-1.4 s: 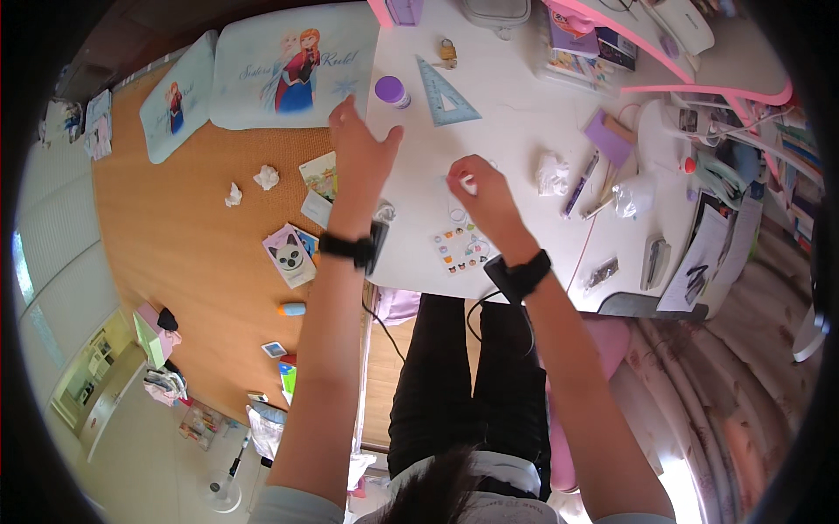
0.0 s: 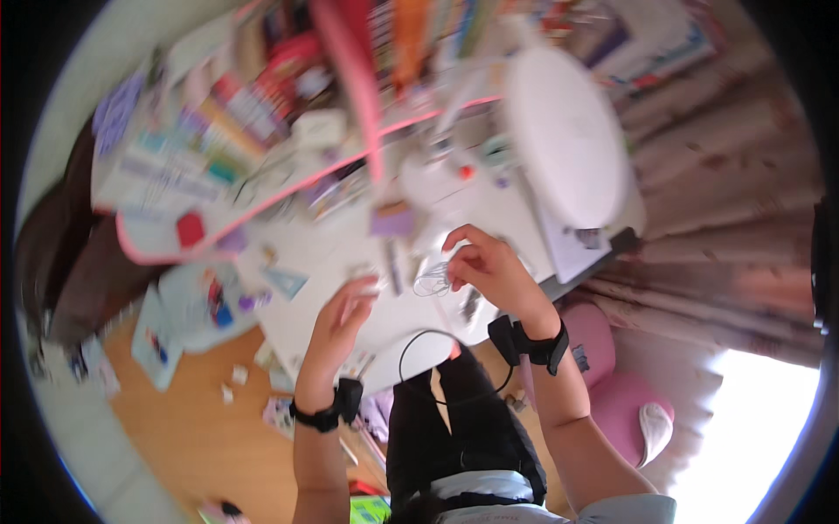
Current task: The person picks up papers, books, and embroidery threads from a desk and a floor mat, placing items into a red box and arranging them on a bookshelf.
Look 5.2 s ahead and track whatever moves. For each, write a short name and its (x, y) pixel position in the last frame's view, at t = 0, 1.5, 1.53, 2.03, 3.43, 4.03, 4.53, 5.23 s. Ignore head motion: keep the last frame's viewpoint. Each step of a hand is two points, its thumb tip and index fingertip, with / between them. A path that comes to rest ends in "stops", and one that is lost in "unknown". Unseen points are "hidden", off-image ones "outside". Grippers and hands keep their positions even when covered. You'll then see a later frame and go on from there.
small packet of dark metal pieces: (471, 305) (471, 305) (471, 305) (525, 287) (340, 301) (354, 329) stops
clear plastic bag: (439, 239) (439, 239) (439, 239) (439, 239) (343, 290) (329, 296) stops
purple card in clear sleeve: (391, 221) (391, 221) (391, 221) (391, 221) (389, 222) (389, 234) (381, 259) (377, 293)
left hand: (369, 303)/(375, 284) (419, 327)/(417, 316) (425, 328)/(421, 317) (482, 373)/(482, 362) (341, 305)/(328, 299) (405, 262)/(389, 244) (381, 269)/(382, 256) (356, 307)/(378, 294)
right hand: (454, 268)/(451, 259) (514, 286)/(525, 278) (502, 294)/(516, 288) (519, 290)/(520, 284) (406, 216)/(398, 201) (406, 225)/(401, 209) (413, 288)/(399, 262) (410, 292)/(407, 289)

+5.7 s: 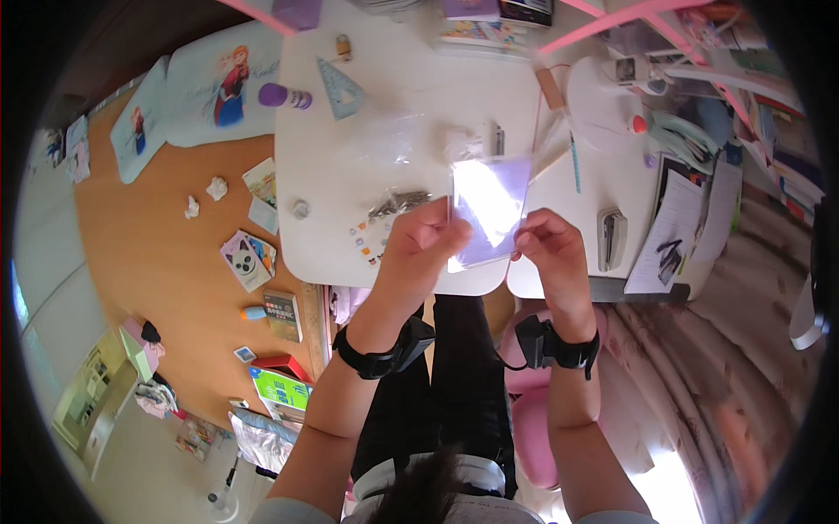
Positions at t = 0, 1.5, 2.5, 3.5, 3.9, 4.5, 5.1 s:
purple card in clear sleeve: (489, 210) (645, 477) (622, 414) (295, 360) (296, 365) (351, 418) (344, 427)
left hand: (470, 228)/(483, 215) (624, 518)/(691, 499) (593, 460)/(618, 422) (307, 373)/(313, 369) (308, 373)/(312, 367) (362, 420)/(362, 413) (353, 433)/(354, 430)
right hand: (518, 236)/(515, 230) (638, 491)/(672, 453) (591, 441)/(595, 436) (355, 401)/(370, 388) (389, 377)/(401, 367) (366, 392)/(369, 383) (323, 364)/(327, 357)

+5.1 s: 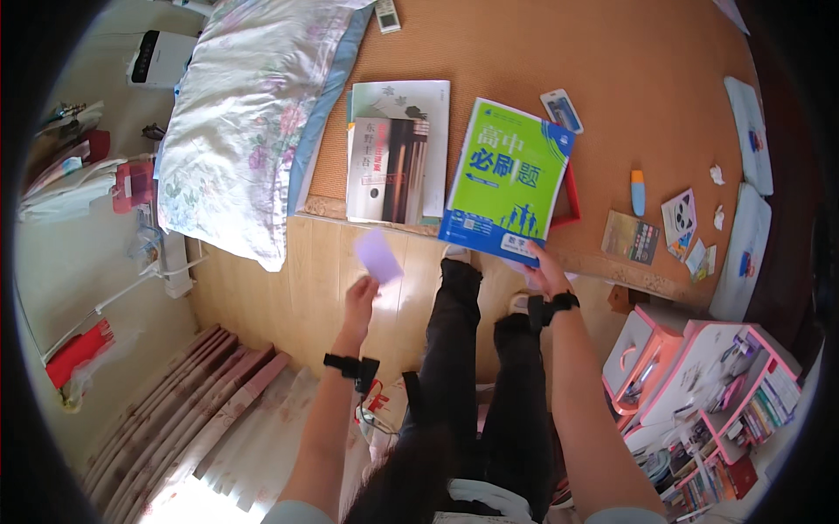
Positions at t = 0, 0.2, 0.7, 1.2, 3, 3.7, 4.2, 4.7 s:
purple card in clear sleeve: (378, 257) (347, 185) (297, 200) (490, 187) (715, 296) (705, 322) (696, 348) (692, 351)
green and blue workbook: (507, 181) (497, 179) (427, 170) (389, 153) stops
shallow red box: (565, 194) (565, 194) (565, 194) (565, 194) (714, 337) (704, 359) (698, 387) (694, 389)
left hand: (374, 280)/(376, 276) (352, 210)/(347, 208) (309, 223)/(317, 226) (468, 208)/(471, 211) (694, 346)/(696, 321) (704, 356)/(706, 332) (687, 391)/(692, 368) (682, 392)/(688, 370)
right hand: (526, 243)/(521, 240) (525, 242)/(521, 240) (473, 247)/(471, 238) (487, 243)/(485, 247) (677, 372)/(693, 369) (666, 407)/(668, 409) stops

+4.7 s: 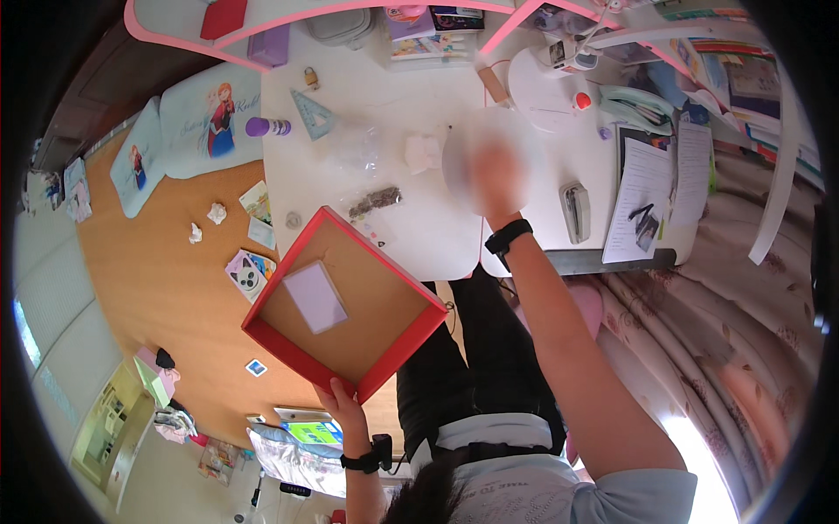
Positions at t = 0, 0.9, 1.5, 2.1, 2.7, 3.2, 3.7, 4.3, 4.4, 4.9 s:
purple card in clear sleeve: (316, 296) (349, 270) (336, 272) (344, 269) (350, 260) (345, 265) (346, 268) (338, 277) (331, 280) (323, 288)
shallow red box: (345, 304) (363, 283) (360, 283) (368, 280) (375, 272) (369, 275) (368, 278) (354, 283) (346, 285) (335, 287)
light blue pencil: (527, 147) (527, 147) (525, 142) (534, 169) (397, 265) (390, 229) (395, 228) (382, 234) (373, 236) (359, 240)
white pen: (496, 160) (496, 160) (496, 160) (496, 160) (496, 160) (507, 159) (507, 179) stops
short brown thread: hidden hidden (345, 234) (359, 234) (367, 227) (361, 232) (360, 232) (346, 241) (342, 243) (334, 250)
left hand: (332, 379)/(316, 364) (342, 355)/(326, 337) (339, 351)/(322, 334) (345, 349)/(329, 334) (350, 340)/(334, 325) (348, 342)/(330, 328) (347, 346)/(330, 331) (339, 353)/(327, 339) (333, 354)/(320, 340) (327, 357)/(312, 347)
right hand: (481, 164)/(483, 163) (411, 295)/(408, 289) (523, 160)/(533, 154) (532, 177)/(526, 171) (500, 184)/(509, 185) (504, 160)/(517, 162) (486, 103)/(504, 91) (428, 104)/(433, 84) (395, 106)/(396, 85) (401, 55)/(406, 32)

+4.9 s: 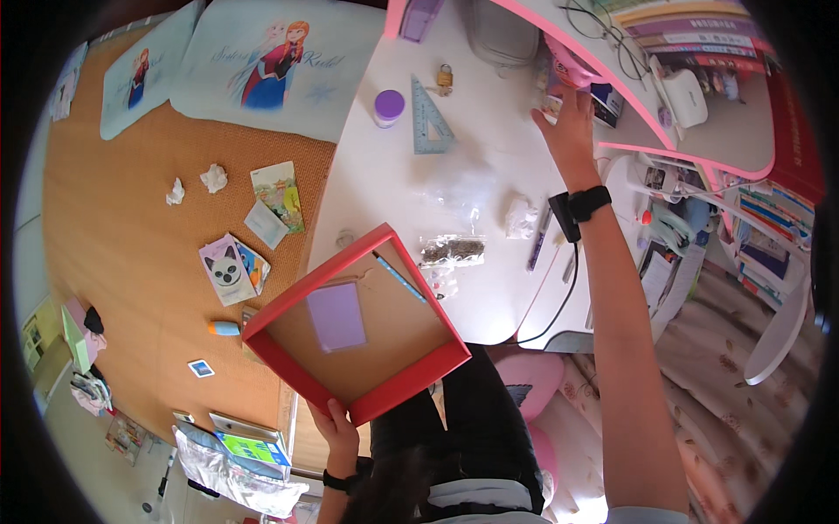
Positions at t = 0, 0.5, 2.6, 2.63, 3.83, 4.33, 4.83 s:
purple card in clear sleeve: (336, 317) (319, 324) (248, 338) (245, 332) (247, 319) (253, 352) (271, 377)
shallow red box: (357, 322) (337, 329) (262, 335) (259, 328) (261, 315) (268, 343) (287, 367)
light blue pencil: (399, 276) (372, 283) (234, 295) (232, 288) (233, 275) (235, 307) hidden
large crumpled tissue: (519, 215) (519, 215) (262, 304) (261, 296) (270, 280) (265, 316) (278, 340)
round crumpled tissue: (214, 178) (214, 178) (167, 260) (168, 274) (256, 332) (264, 359) (285, 385)
small crumpled tissue: (176, 191) (176, 191) (176, 191) (176, 191) (171, 254) (272, 316) (301, 384)
pale blue paper packet: (266, 224) (266, 224) (266, 224) (266, 224) (266, 224) (287, 229) (294, 338)
short brown thread: (359, 276) (337, 284) hidden hidden hidden hidden hidden
left hand: (329, 400)/(309, 383) (316, 406)/(295, 389) (284, 389)/(273, 387) (282, 383)/(271, 380) (283, 365)/(278, 364) (292, 391)/(288, 392) (316, 415)/(315, 414)
right hand: (538, 109)/(557, 91) (476, 143)/(477, 117) (194, 253)/(192, 248) (195, 267)/(193, 263) (188, 246)/(189, 249) (286, 208)/(274, 198) (222, 331)/(227, 320)

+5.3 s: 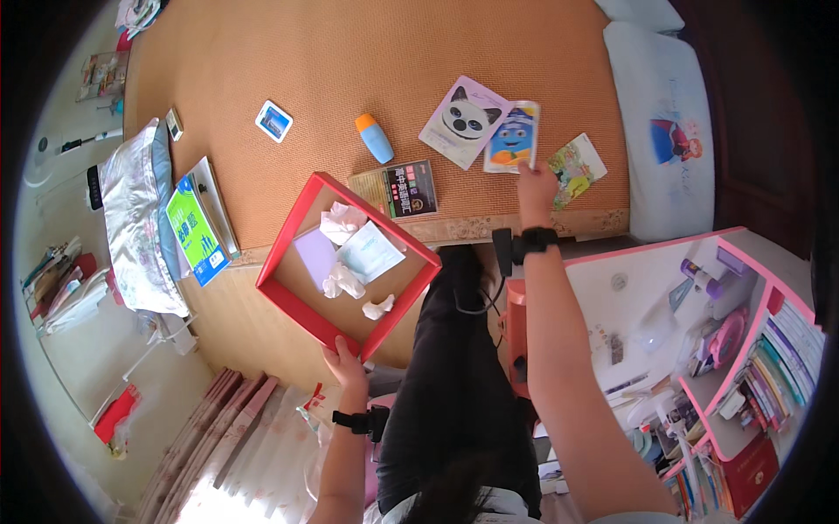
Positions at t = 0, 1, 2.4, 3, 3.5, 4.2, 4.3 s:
purple card in clear sleeve: (316, 255) (291, 345) (572, 432) (574, 392) (557, 382) (575, 361) (581, 359)
shallow red box: (347, 266) (318, 355) (539, 440) (543, 407) (531, 400) (542, 390) (548, 386)
large crumpled tissue: (342, 221) (305, 316) (571, 435) (569, 398) (561, 391) (585, 380) (587, 380)
pale blue paper packet: (370, 252) (339, 329) (544, 473) (550, 441) (546, 433) (560, 428) (561, 427)
blue and orange cartoon packet: (513, 138) (334, 372) (508, 436) (511, 411) (497, 407) (499, 398) (504, 392)
grey stapler: hidden hidden (566, 464) (566, 464) (569, 455) (641, 490) (622, 505)
left hand: (338, 336)/(329, 328) (317, 412)/(313, 402) (491, 469)/(503, 440) (510, 441)/(518, 411) (485, 432)/(491, 402) (463, 419)/(479, 383) (474, 410)/(490, 373)
right hand: (520, 163)/(525, 173) (458, 367)/(449, 360) (511, 489)/(514, 489) (568, 470)/(574, 473) (555, 450)/(559, 453) (621, 487)/(637, 481) (606, 500)/(622, 495)

